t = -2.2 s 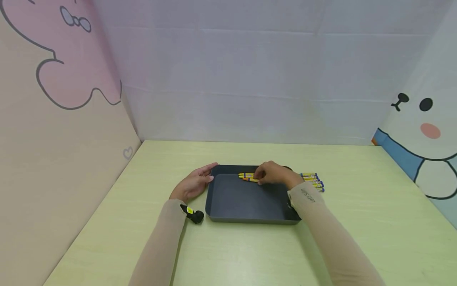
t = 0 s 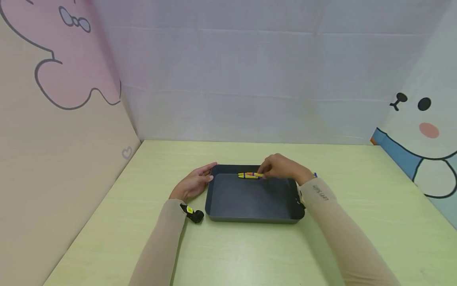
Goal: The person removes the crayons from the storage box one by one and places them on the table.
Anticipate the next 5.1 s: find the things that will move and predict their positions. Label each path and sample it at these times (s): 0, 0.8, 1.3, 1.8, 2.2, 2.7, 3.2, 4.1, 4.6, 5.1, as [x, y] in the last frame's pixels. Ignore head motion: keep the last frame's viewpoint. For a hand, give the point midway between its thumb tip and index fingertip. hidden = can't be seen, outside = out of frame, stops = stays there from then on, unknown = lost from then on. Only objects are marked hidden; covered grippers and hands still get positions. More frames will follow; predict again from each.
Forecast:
orange crayon: [257, 175] [268, 172] [280, 172] [291, 173] [301, 177] [307, 180] [310, 188] [311, 191] stops
right hand: [259, 176] [272, 174] [283, 174] [295, 176] [305, 179] [311, 182] [313, 189] [313, 193] stops

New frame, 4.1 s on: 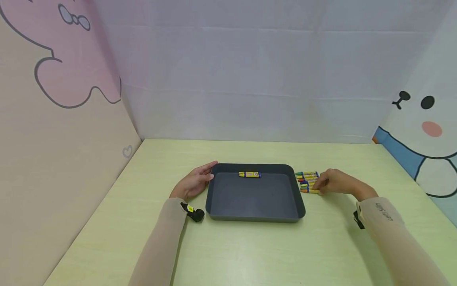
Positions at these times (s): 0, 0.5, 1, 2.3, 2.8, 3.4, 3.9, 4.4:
right hand: [314, 192] [314, 192] [314, 192] [293, 166] [277, 163] [263, 165] [255, 169] [253, 173]

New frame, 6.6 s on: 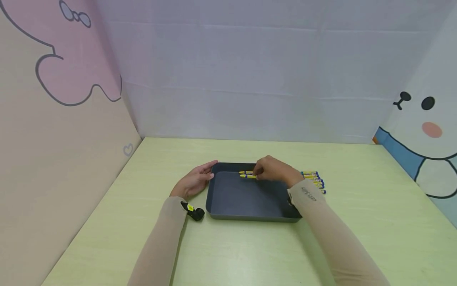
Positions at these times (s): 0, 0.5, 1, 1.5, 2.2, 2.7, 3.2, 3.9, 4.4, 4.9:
lemon yellow crayon: [251, 176] [255, 173] [266, 172] [278, 172] [291, 172] [300, 174] [308, 177] [312, 190] [313, 193] [313, 194]
right hand: [253, 178] [259, 175] [269, 174] [282, 174] [295, 174] [305, 177] [311, 180] [315, 191] [316, 194] [318, 195]

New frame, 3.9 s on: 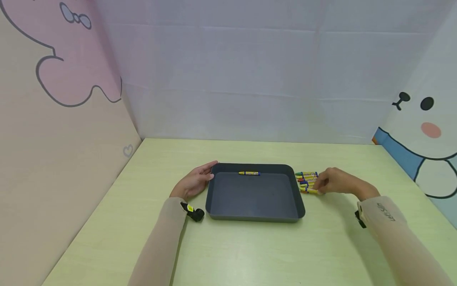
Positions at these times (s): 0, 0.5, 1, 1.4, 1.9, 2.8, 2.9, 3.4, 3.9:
right hand: [315, 192] [316, 195] [317, 195] [316, 196] [315, 193] [302, 176] [299, 175] [286, 168] [273, 166]

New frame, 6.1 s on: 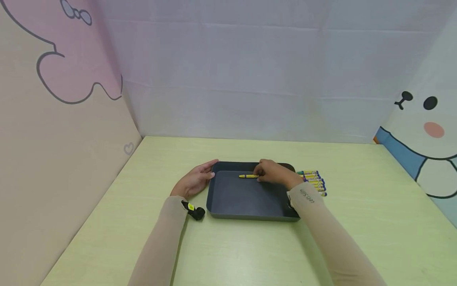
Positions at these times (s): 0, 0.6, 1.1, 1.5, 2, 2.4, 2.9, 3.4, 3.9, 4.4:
golden yellow crayon: [250, 176] [250, 177] [250, 179] [250, 177] [251, 175] [261, 174] [279, 176] [297, 177] [310, 181] [316, 189]
right hand: [254, 179] [254, 180] [254, 181] [253, 180] [256, 178] [267, 177] [284, 178] [302, 180] [315, 183] [321, 191]

